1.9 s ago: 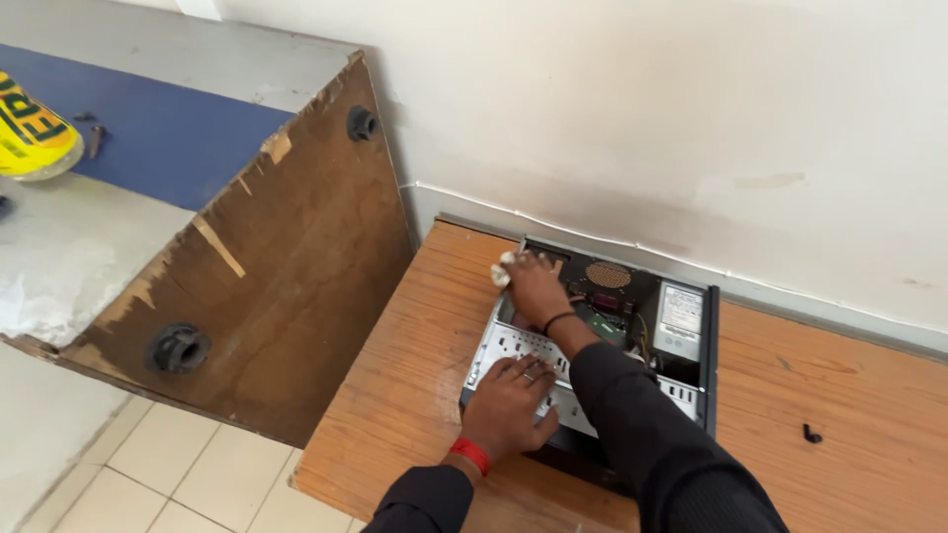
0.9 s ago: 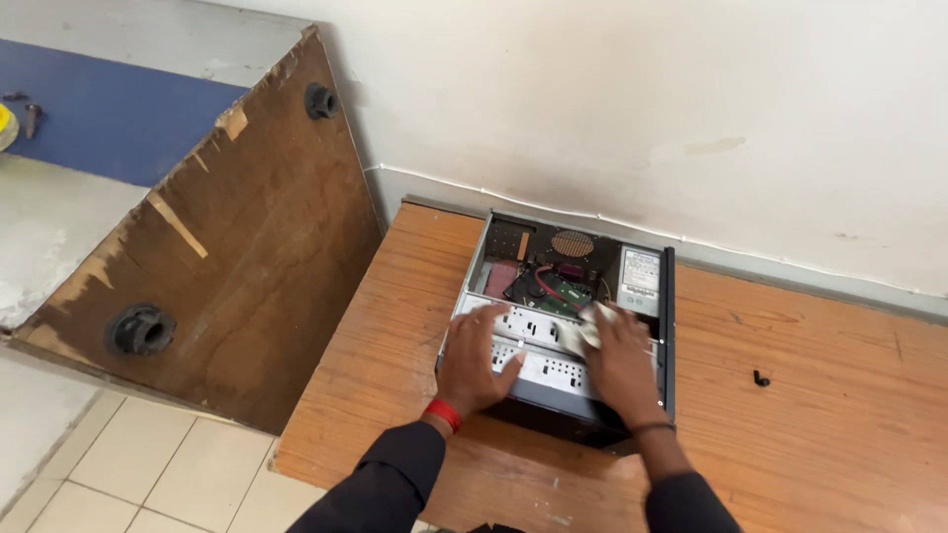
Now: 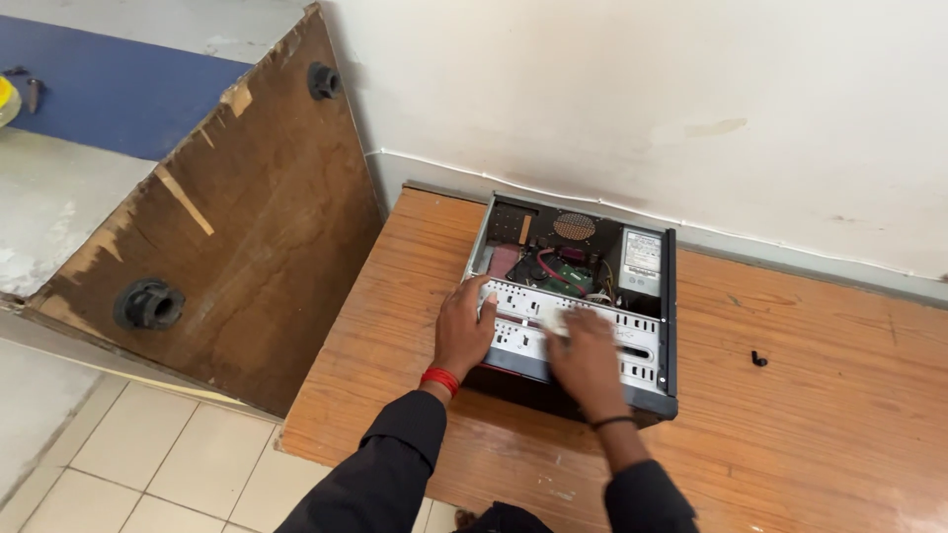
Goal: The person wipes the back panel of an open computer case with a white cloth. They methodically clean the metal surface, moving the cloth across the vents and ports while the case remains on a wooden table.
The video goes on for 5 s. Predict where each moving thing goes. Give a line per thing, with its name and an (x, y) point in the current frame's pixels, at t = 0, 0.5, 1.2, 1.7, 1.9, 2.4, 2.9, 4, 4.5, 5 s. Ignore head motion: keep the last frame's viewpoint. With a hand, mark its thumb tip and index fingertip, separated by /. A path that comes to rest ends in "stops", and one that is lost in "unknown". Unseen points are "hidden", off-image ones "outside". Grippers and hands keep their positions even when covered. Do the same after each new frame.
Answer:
white cloth: (560, 320) (573, 332) (496, 291) (620, 348) (566, 333) (538, 334) (510, 313) (600, 338) (606, 342) (612, 346)
left hand: (492, 297)/(486, 278) (485, 299)/(491, 286) (493, 293)/(493, 277) (503, 300)/(497, 283) (504, 299)/(498, 282) (491, 292)/(490, 281) (493, 293)/(492, 278) (503, 313)/(507, 289) (491, 289)/(493, 280) (502, 301)/(502, 294)
right hand: (550, 332)/(562, 316) (580, 341)/(575, 329) (494, 312)/(488, 286) (624, 360)/(625, 339) (581, 337)/(571, 323) (551, 338)/(547, 313) (521, 318)/(515, 312) (611, 339)/(606, 330) (491, 299)/(491, 299) (620, 353)/(616, 340)

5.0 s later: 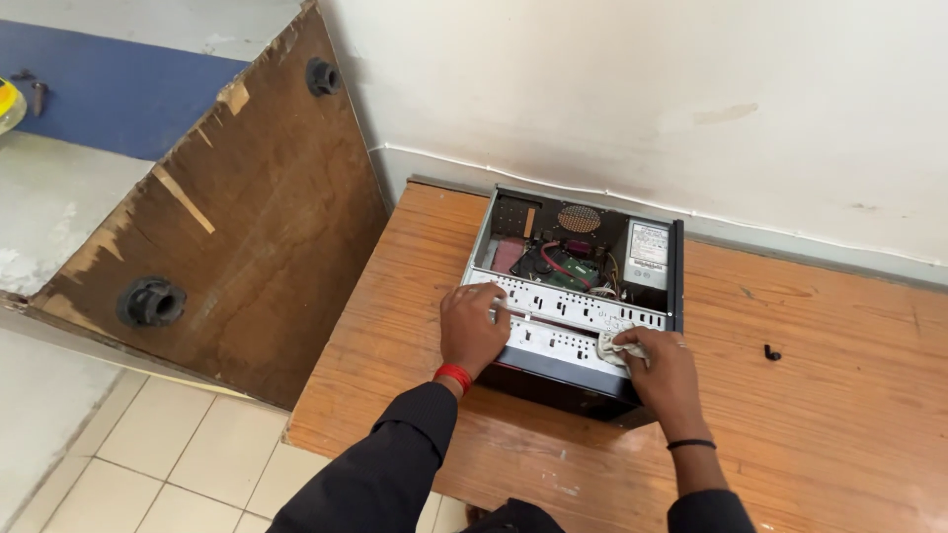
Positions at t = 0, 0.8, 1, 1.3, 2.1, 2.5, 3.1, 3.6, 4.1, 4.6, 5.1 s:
white cloth: (616, 348) (529, 327) (508, 321) (588, 341) (571, 333) (510, 322) (588, 347) (609, 346) (630, 346) (492, 306) (512, 325)
left hand: (501, 302)/(502, 295) (484, 286)/(480, 277) (482, 290)/(477, 283) (487, 295)/(477, 283) (472, 288)/(471, 285) (475, 284)/(483, 290) (491, 290)/(490, 283) (485, 291)/(482, 286) (489, 299)/(491, 292) (489, 302)/(492, 303) (496, 306)/(497, 307)
right hand: (625, 355)/(620, 341) (481, 312)/(477, 302) (519, 328)/(512, 317) (600, 349)/(592, 332) (588, 340)/(576, 328) (522, 326)/(514, 316) (611, 354)/(592, 338) (482, 318)/(476, 304) (647, 356)/(629, 333) (491, 327)/(487, 316) (524, 326)/(514, 319)

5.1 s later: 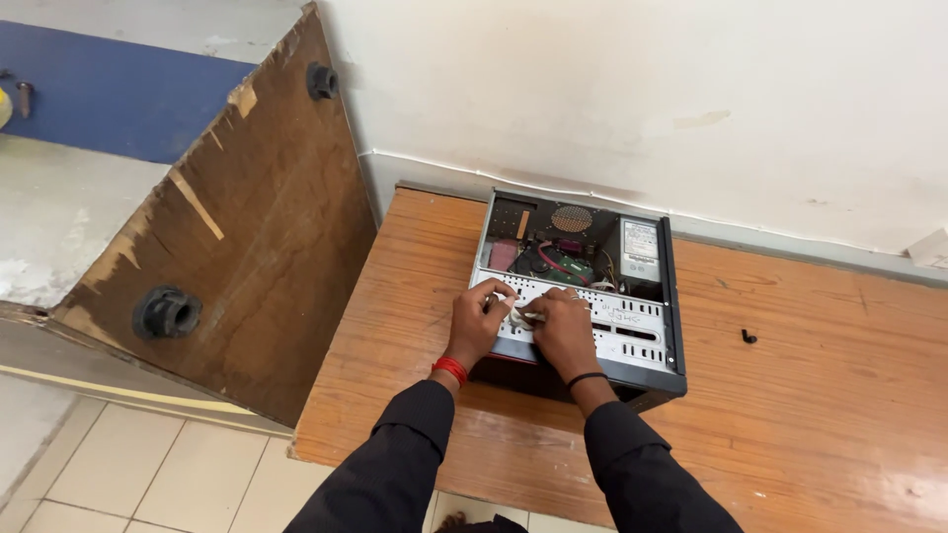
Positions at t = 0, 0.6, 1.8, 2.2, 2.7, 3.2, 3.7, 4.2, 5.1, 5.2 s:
white cloth: (523, 318) (544, 325) (574, 321) (566, 316) (642, 348) (519, 318) (610, 321) (558, 324) (565, 304) (608, 332)
left hand: (511, 300)/(511, 301) (514, 299)/(515, 301) (567, 336)/(563, 305) (553, 326)/(562, 311) (632, 351)/(646, 336) (509, 324)/(523, 302) (600, 338)/(623, 312) (552, 329)/(560, 297) (556, 312)/(567, 291) (600, 344)/(615, 324)
right hand: (535, 319)/(525, 312) (555, 326)/(547, 315) (655, 346)/(680, 323) (666, 355)/(674, 329) stops

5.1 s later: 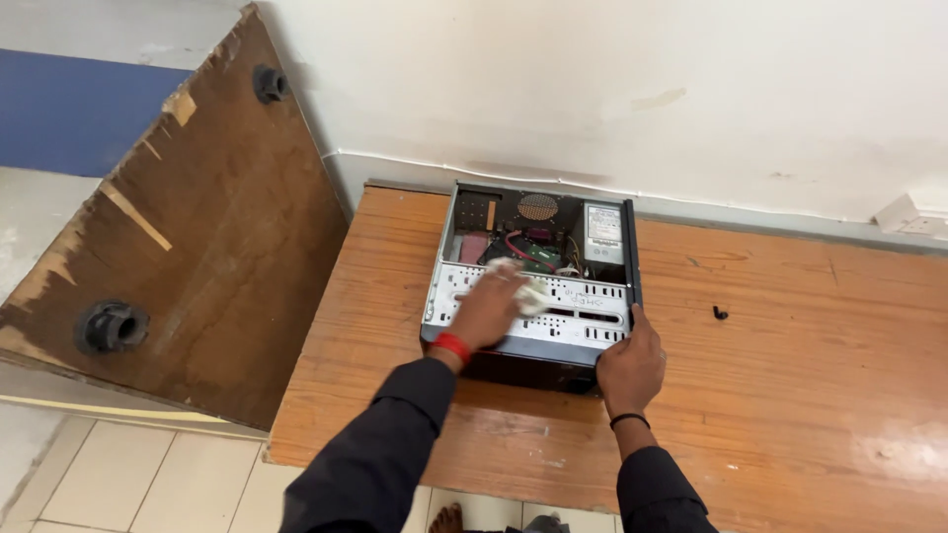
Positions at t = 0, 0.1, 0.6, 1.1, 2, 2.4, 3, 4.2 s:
white cloth: (526, 292) (570, 318) (473, 284) (614, 321) (613, 231) (585, 253) (491, 297) (526, 319)
left hand: (517, 301)/(527, 278) (562, 330)/(576, 309) (466, 291)/(470, 270) (598, 324)/(618, 299) (604, 232)/(610, 211) (615, 257)/(614, 227) (519, 327)/(536, 305) (558, 342)/(561, 326)
right hand: (628, 340)/(639, 308) (629, 339)/(639, 307) (631, 338)/(638, 309) (618, 326)/(644, 311) (584, 349)/(607, 317) (584, 350)/(608, 314) (609, 344)/(626, 320) (580, 364)/(612, 319)

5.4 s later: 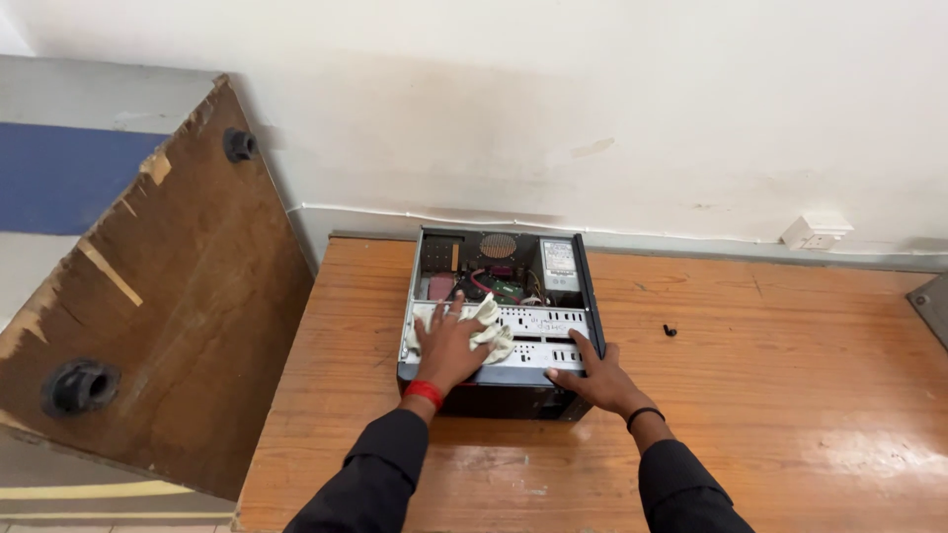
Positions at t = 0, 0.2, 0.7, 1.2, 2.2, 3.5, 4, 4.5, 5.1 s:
white cloth: (477, 329) (527, 337) (486, 326) (502, 321) (512, 322) (492, 321) (484, 315) (489, 304) (446, 289)
left hand: (492, 347)/(484, 332) (537, 360)/(532, 343) (503, 345)/(503, 302) (512, 343)/(506, 315) (520, 350)/(522, 314) (497, 348)/(500, 320) (490, 341)/(489, 312) (502, 334)/(501, 303) (448, 314)/(449, 284)

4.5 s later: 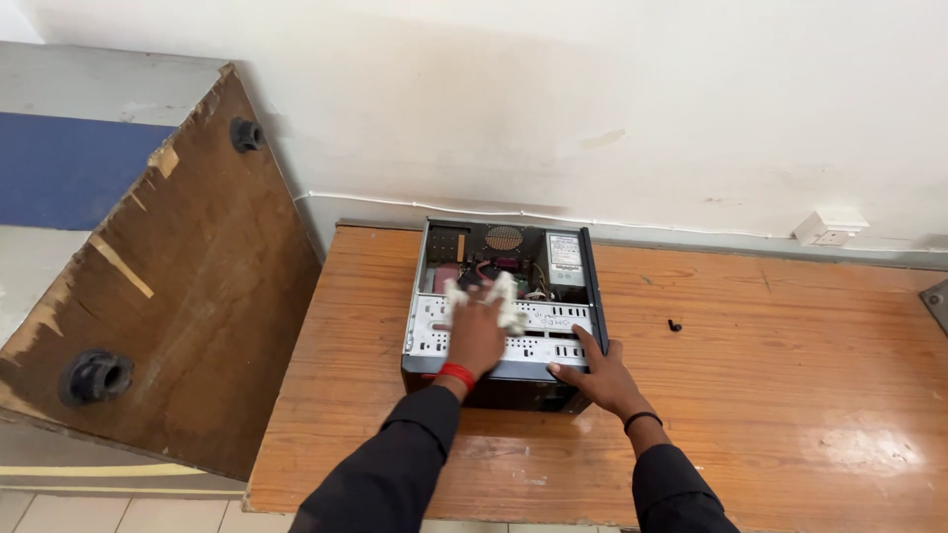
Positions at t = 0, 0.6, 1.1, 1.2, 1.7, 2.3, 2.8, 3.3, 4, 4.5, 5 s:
white cloth: (490, 301) (448, 284) (539, 328) (503, 307) (560, 338) (484, 319) (527, 310) (542, 319) (523, 331) (477, 305) (569, 320)
left hand: (503, 330)/(503, 299) (450, 309)/(451, 279) (515, 352)/(541, 322) (498, 334)/(507, 303) (566, 358)/(567, 338) (469, 321)/(464, 300) (473, 319)/(463, 295) (467, 313)/(465, 297) (462, 316)/(465, 298) (459, 314)/(461, 292) (469, 310)/(461, 293)
right hand: (553, 366)/(578, 326) (553, 367)/(578, 326) (553, 370)/(577, 328) (550, 370)/(576, 327) (552, 369)/(588, 314) (480, 355)/(487, 333) (520, 339)/(523, 309) (541, 347)/(539, 336) (530, 351)/(534, 331) (477, 326)/(480, 307) (585, 338)/(598, 317)

